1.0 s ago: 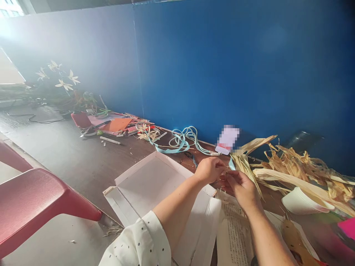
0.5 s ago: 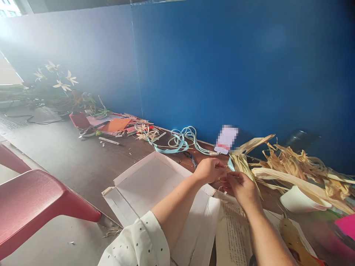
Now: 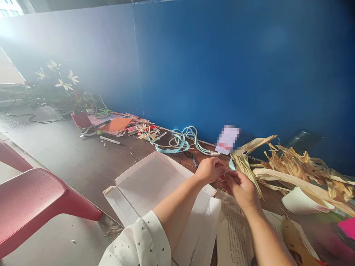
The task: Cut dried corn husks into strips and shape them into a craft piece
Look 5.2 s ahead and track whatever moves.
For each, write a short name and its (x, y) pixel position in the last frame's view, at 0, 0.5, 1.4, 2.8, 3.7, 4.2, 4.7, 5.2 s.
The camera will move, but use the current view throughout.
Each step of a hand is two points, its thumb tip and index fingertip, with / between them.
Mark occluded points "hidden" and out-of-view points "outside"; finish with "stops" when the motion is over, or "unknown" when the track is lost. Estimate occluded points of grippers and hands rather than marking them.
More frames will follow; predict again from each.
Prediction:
left hand: (226, 168)/(223, 169) (230, 168)/(224, 171) (231, 165)/(227, 172) (227, 171)/(229, 174) (223, 174)/(223, 173) (225, 174)/(222, 174) (225, 172)/(221, 170) (224, 172)/(221, 174)

